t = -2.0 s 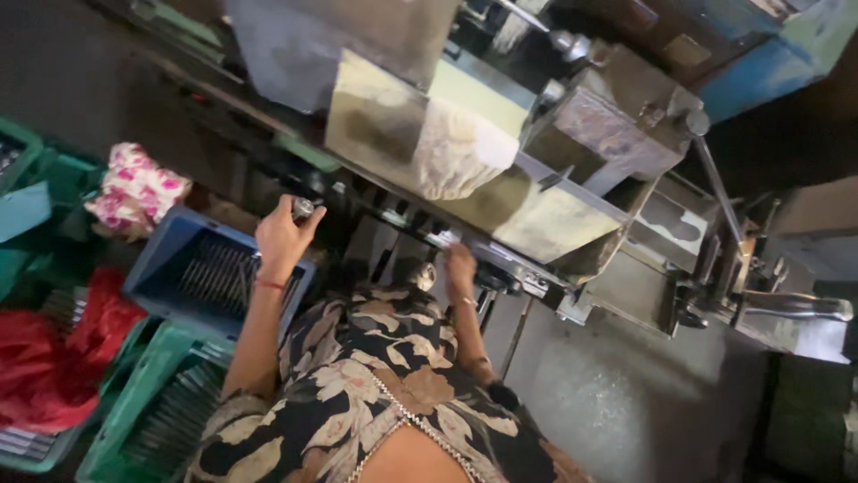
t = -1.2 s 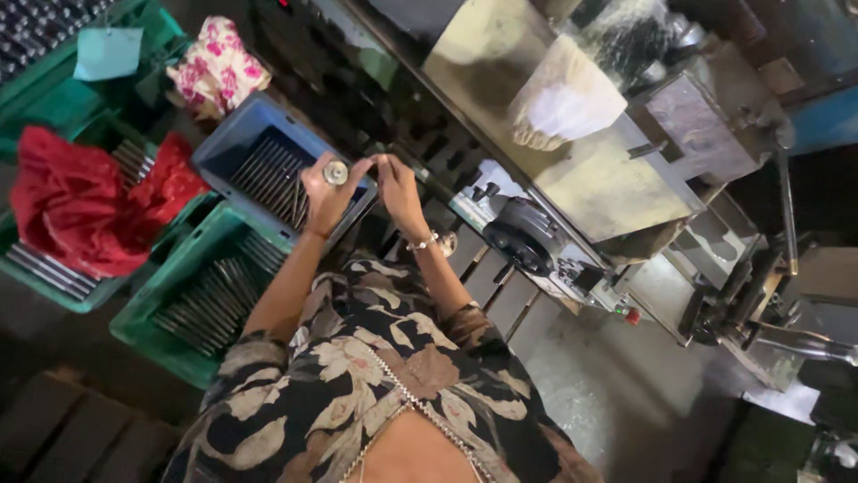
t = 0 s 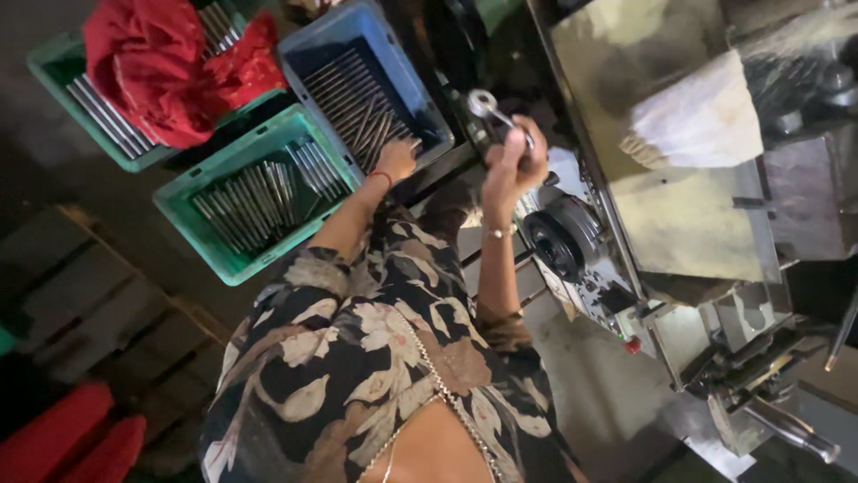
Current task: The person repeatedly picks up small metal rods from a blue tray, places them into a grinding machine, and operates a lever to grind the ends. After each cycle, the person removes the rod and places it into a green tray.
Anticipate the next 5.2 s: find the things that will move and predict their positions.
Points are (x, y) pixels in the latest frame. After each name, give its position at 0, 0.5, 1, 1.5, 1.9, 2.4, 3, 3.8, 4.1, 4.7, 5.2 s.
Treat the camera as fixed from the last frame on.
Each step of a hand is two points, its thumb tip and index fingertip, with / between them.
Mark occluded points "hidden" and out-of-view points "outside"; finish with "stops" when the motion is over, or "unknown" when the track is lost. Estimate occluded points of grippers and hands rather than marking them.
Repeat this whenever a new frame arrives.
steel rod: hidden hidden (307, 147) (447, 143) (473, 146) (463, 179) (446, 175) (490, 181) (496, 178) (490, 193) (485, 193)
ring-shaped metal drive dog: (485, 105) (508, 203) (493, 205) (478, 142) (489, 141) (471, 176) (490, 143) (499, 178) (508, 174) (515, 178) (503, 184)
left hand: (426, 141)/(421, 140) (315, 180)/(315, 183) (333, 159)/(329, 158) (459, 141)/(459, 137) (484, 157)/(493, 130) (479, 195)/(487, 170) (505, 156)/(496, 154) (521, 198)/(510, 187) (524, 197)/(516, 187) (528, 195)/(519, 190) (517, 201)/(508, 195)
right hand: (517, 130)/(516, 121) (532, 218)/(527, 214) (518, 223)/(511, 215) (505, 169)/(503, 160) (507, 176)/(510, 167) (508, 178)/(486, 190) (503, 185)/(517, 184) (504, 216)/(527, 210) (510, 214)/(528, 206) (501, 241)/(519, 247) (493, 242)/(504, 250)

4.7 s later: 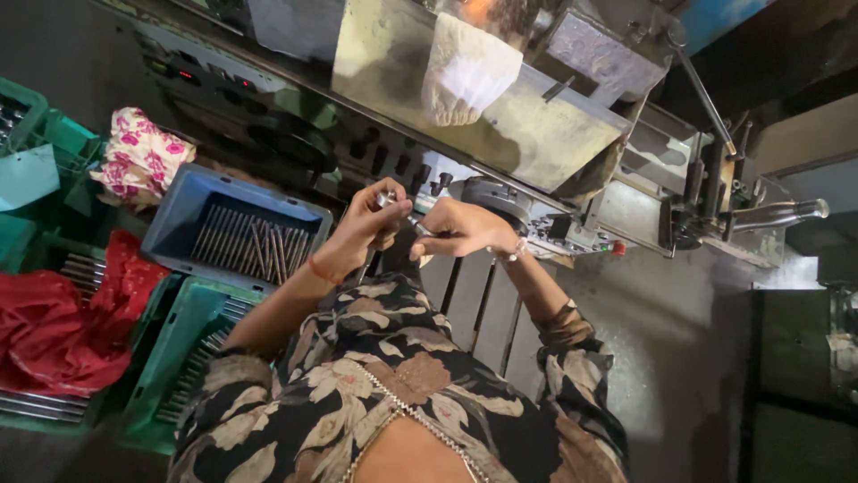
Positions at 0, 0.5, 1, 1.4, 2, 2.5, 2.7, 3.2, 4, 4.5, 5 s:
steel rod: hidden hidden hidden hidden hidden hidden outside (471, 0) (479, 17) (462, 0) outside
steel rod: (378, 225) (379, 227) (315, 204) (412, 103) (480, 33) (478, 44) (475, 46) (478, 33) (487, 13) (477, 0) outside
ring-shaped metal drive dog: (387, 200) (386, 211) (318, 201) (415, 100) hidden hidden hidden hidden outside outside outside
steel tailstock lever: (708, 103) (708, 103) (708, 103) (708, 103) (680, 119) (678, 123) (679, 123) (681, 120) (688, 113) (690, 106) (707, 98)
left hand: (406, 205)/(397, 206) (407, 215)/(398, 216) (337, 204)/(324, 201) (433, 118)/(428, 102) outside outside outside outside outside outside outside
right hand: (416, 252)/(437, 246) (413, 258)/(429, 258) (448, 215)/(473, 229) (593, 153)/(595, 158) (709, 149)/(705, 170) (706, 162)/(700, 190) (708, 164)/(699, 189) (706, 171)/(697, 191) (716, 171)/(706, 187) (708, 175)/(701, 192) (719, 220)/(690, 229)

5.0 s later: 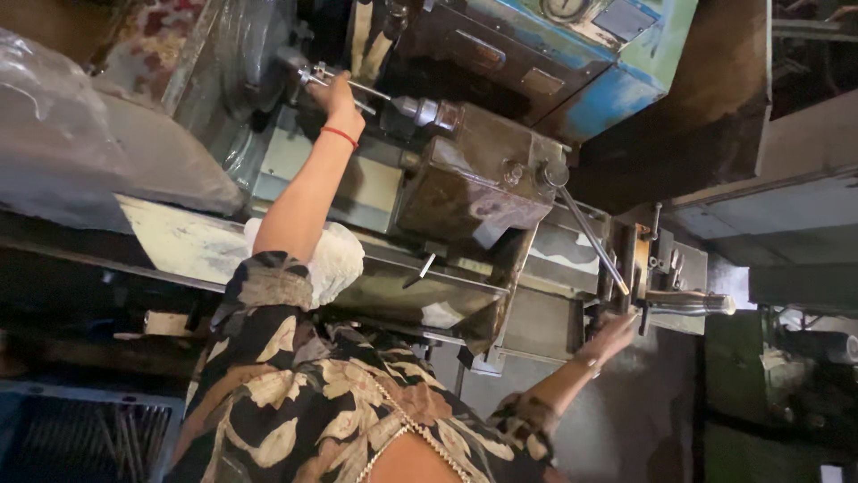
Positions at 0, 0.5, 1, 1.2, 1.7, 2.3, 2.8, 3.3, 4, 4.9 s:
steel rod: (341, 95) (305, 150) (178, 313) (142, 299) (171, 312) (190, 345) (188, 366) (200, 357) (148, 353) (172, 349)
ring-shaped metal drive dog: (304, 76) (307, 131) (197, 281) (144, 288) (164, 294) (148, 311) (158, 348) (165, 335) (90, 347) (178, 339)
small metal gauge: (422, 270) (422, 270) (431, 244) (413, 231) (189, 356) (188, 399) (187, 406) (189, 403) (413, 295) (426, 270)
left hand: (346, 48)/(318, 45) (334, 148)/(327, 160) (215, 277)/(198, 289) (157, 281)/(173, 292) (163, 303)/(157, 282) (144, 320)/(145, 308) (164, 359)/(165, 348) (176, 329)/(166, 345) (67, 340)/(87, 343) (196, 323)/(191, 351)
right hand: (639, 303)/(612, 308) (510, 354)/(494, 366) (440, 209)/(459, 223) (435, 193)/(442, 196) (229, 305)/(251, 309) (241, 326)/(247, 328) (244, 330)/(251, 331) (233, 336)/(249, 334) (433, 225)/(432, 228) (252, 325)/(249, 328)

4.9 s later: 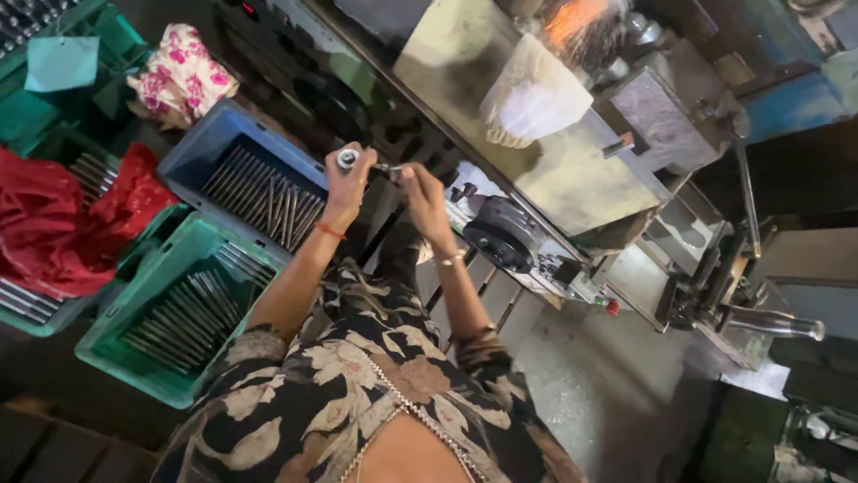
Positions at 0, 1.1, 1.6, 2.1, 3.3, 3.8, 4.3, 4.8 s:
steel rod: (346, 161) (286, 178) (327, 203) hidden hidden hidden hidden hidden
steel rod: hidden hidden hidden hidden (345, 193) (385, 190) (392, 178) (407, 190)
ring-shaped metal drive dog: (349, 158) (286, 175) (354, 127) (445, 218) (398, 186) (396, 181) (396, 174) (412, 187)
left hand: (371, 150)/(358, 170) (303, 149)/(304, 166) (352, 190)/(337, 188) (246, 247)/(252, 256) (351, 210)/(344, 215) (405, 195)/(401, 173) (420, 188)/(409, 178) (439, 195)/(425, 188)
right hand: (412, 170)/(403, 175) (326, 164)/(320, 163) (387, 139)/(385, 138) (471, 224)/(468, 223) (428, 204)/(425, 197) (431, 206)/(425, 200) (440, 196)/(426, 211) (441, 209)/(445, 206)

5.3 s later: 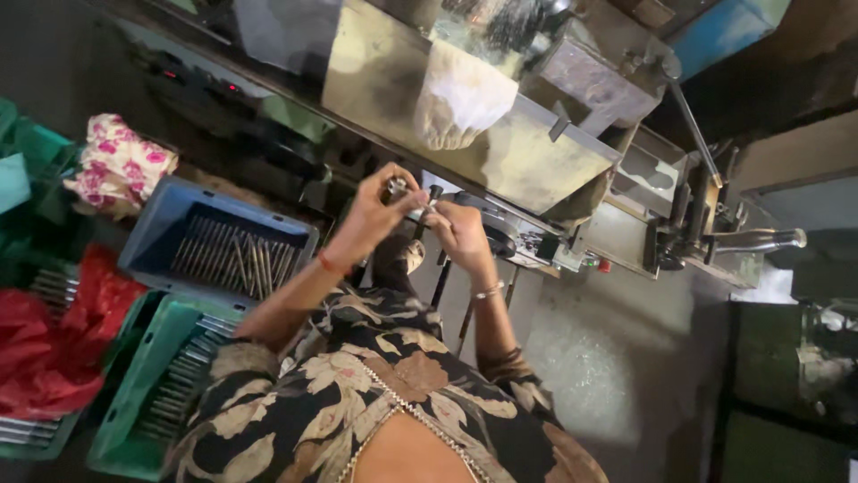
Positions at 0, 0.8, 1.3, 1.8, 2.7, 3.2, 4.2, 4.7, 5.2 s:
steel rod: hidden outside outside outside outside outside (347, 213) (257, 214) (296, 207)
steel rod: (394, 190) (496, 109) (498, 22) (485, 25) outside outside stops
ring-shaped metal drive dog: hidden outside outside outside outside outside (351, 210) (253, 209) (278, 183)
ring-shaped metal drive dog: (397, 186) (497, 109) outside outside outside outside stops
steel tailstock lever: (696, 131) (696, 131) (667, 142) (662, 155) (666, 152) (678, 149) (709, 152) stops
black handwheel: (491, 239) (491, 239) (491, 239) (491, 239) (491, 239) (491, 239) (491, 239) (472, 243) (466, 250)
left hand: (425, 198)/(415, 194) (518, 130)/(505, 128) outside outside outside outside (351, 227)/(351, 225) (263, 216)/(257, 219) (290, 187)/(288, 193)
right hand: (426, 217)/(428, 218) (510, 168)/(527, 177) (694, 169)/(697, 186) (689, 192)/(683, 213) (685, 197)/(676, 211) (695, 211)/(698, 211) (371, 239)/(374, 227) (488, 250)/(471, 245) (482, 254)/(468, 245)

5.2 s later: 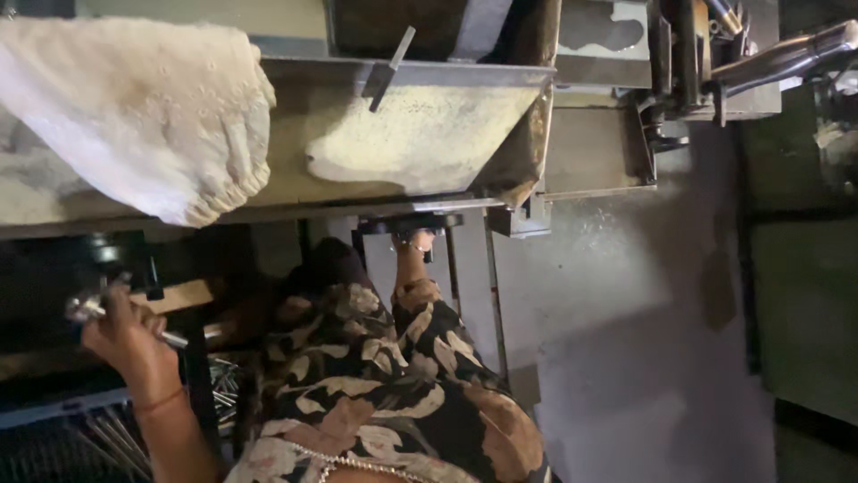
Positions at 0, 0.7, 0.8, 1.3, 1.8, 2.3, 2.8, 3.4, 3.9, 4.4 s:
steel rod: (134, 326) (120, 346) (129, 345) (141, 346) (129, 339) (162, 316) (170, 317) (129, 255) (130, 254) (153, 272)
ring-shaped metal drive dog: (84, 310) (82, 330) (79, 327) (89, 325) (79, 321) (112, 296) (126, 292) (122, 247) (123, 245) (160, 251)
left hand: (124, 286)/(127, 295) (115, 308)/(118, 321) (119, 306)/(122, 313) (124, 307)/(129, 313) (114, 302)/(117, 311) (140, 280)/(145, 288) (161, 278)/(164, 287) (154, 237)/(158, 243) (158, 236)/(167, 241) (193, 243)/(201, 254)
right hand: (436, 209)/(415, 205) (432, 209)/(414, 206) (440, 217)/(421, 213) (471, 208)/(453, 205) (447, 218)/(430, 215) (433, 206)/(416, 206) (480, 216)/(463, 214) (535, 210)/(525, 208) (492, 202)/(493, 196) outside

